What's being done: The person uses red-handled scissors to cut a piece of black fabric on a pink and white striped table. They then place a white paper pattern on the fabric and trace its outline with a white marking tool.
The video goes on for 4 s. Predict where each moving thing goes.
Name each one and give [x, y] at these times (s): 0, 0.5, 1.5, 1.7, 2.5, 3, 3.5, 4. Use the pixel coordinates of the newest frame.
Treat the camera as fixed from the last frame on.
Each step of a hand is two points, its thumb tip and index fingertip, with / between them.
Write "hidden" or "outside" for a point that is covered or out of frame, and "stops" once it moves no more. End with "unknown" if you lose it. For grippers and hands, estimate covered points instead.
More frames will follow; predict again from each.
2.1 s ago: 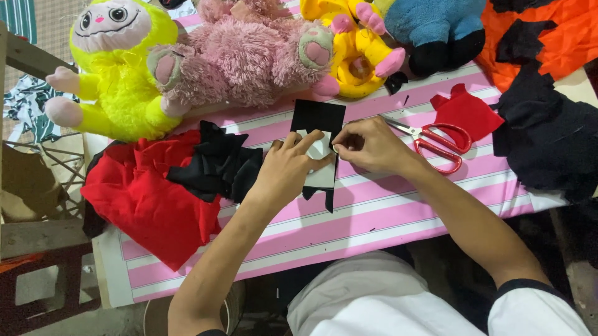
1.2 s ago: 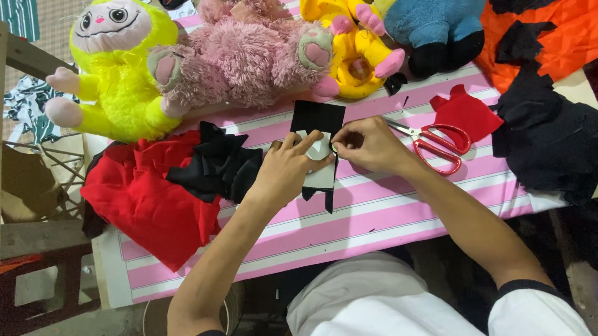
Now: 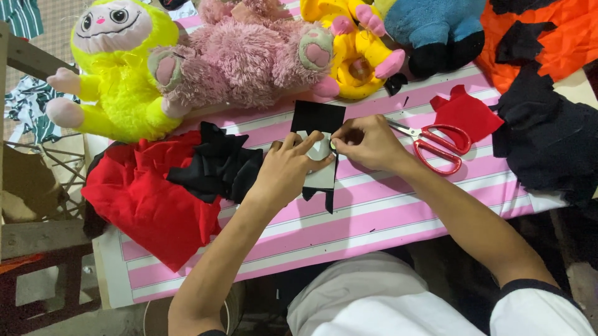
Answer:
small pale marking chalk: [333, 145] [333, 141] [337, 126] [327, 124] [332, 136] [325, 124] [324, 129] [325, 128]
right hand: [333, 142]/[333, 138] [331, 136]/[334, 135] [341, 127]/[335, 121] [328, 121]/[325, 115] [331, 133]/[335, 133] [327, 121]/[321, 119] [326, 125]/[318, 125] [327, 126]/[320, 124]

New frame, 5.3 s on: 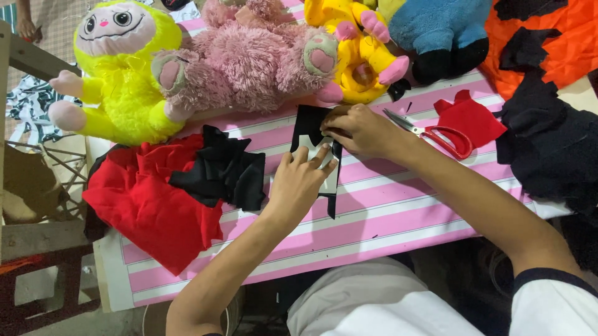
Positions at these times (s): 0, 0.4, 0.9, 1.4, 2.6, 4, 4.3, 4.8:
right hand: [327, 133]/[319, 127] [326, 136]/[316, 137] [319, 148]/[312, 152] [320, 137]/[315, 139] [308, 133]/[308, 128] [310, 134]/[308, 131] [310, 139]/[310, 137] [311, 140]/[311, 139]

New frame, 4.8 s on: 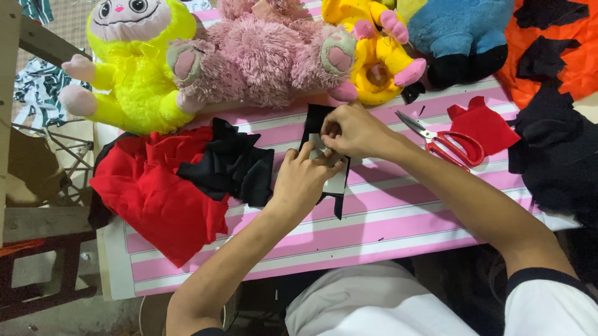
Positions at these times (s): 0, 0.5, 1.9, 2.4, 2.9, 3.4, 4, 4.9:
right hand: [323, 139]/[323, 138] [319, 133]/[320, 130] [315, 133]/[309, 131] [320, 134]/[313, 129] [314, 131]/[304, 126] [313, 132]/[302, 128] [320, 134]/[309, 136] [305, 132]/[303, 141]

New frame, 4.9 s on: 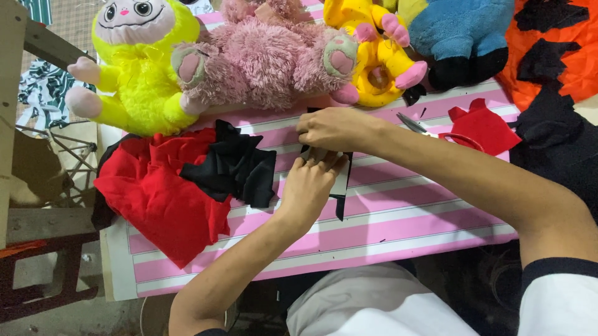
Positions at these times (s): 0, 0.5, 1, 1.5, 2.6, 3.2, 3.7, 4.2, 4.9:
right hand: [307, 133]/[306, 141] [306, 133]/[305, 142] [319, 134]/[300, 147] [319, 136]/[303, 146] [313, 147]/[300, 148] [307, 145]/[295, 150] [313, 135]/[307, 144] [320, 128]/[315, 137] [319, 129]/[320, 132]

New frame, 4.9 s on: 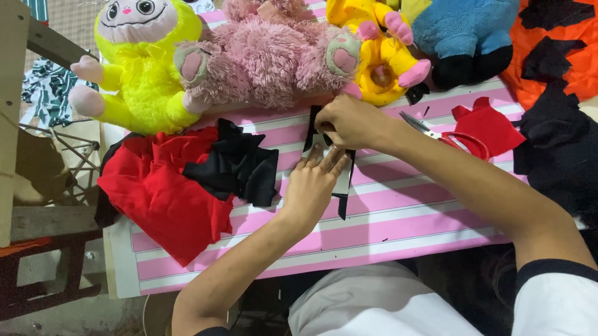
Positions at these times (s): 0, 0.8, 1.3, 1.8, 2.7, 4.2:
small pale marking chalk: hidden [323, 128] [322, 121] [336, 116] [364, 123] [352, 149]
left hand: [324, 181]/[348, 160] [324, 181]/[348, 159] [324, 180]/[349, 158] [323, 180]/[348, 158] [311, 173]/[346, 152] [318, 172]/[348, 153]
right hand: [322, 128]/[322, 131] [325, 127]/[320, 125] [323, 119]/[321, 115] [336, 111]/[331, 103] [366, 124]/[363, 118] [353, 151]/[352, 148]

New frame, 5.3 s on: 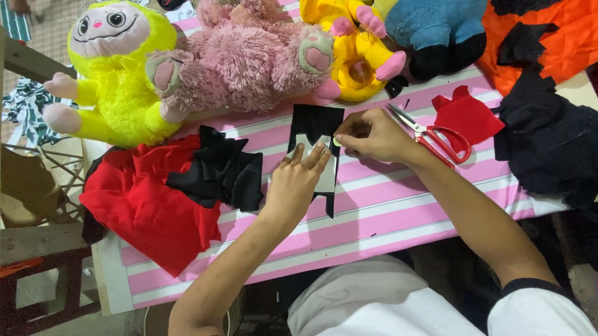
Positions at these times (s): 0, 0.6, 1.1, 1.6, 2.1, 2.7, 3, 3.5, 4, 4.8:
white paper pattern: [319, 166] [318, 167] [318, 167] [321, 169] [322, 171] [316, 166] [309, 168] [279, 172] [259, 163] [231, 149]
small pale marking chalk: [336, 141] [333, 140] hidden hidden hidden hidden hidden hidden hidden [357, 126]
black fabric strip: [315, 131] [315, 131] [315, 131] [315, 131] [315, 131] [315, 131] [315, 131] [315, 131] [315, 131] [325, 198]
left hand: [302, 178]/[328, 153] [307, 183]/[328, 154] [306, 183]/[325, 159] [308, 184]/[321, 169] [307, 184]/[316, 174] [302, 183]/[326, 155] [296, 181]/[318, 157] [278, 171]/[266, 154] [243, 159]/[251, 130] [292, 150]/[295, 141]
right hand: [339, 141]/[336, 138] [334, 137]/[330, 132] [302, 138]/[290, 138] [290, 144]/[286, 148] [287, 150]/[278, 155] [348, 131]/[343, 126] [349, 121]/[348, 126] [345, 133]/[348, 128] [353, 131]/[346, 129] [333, 205]/[331, 190]

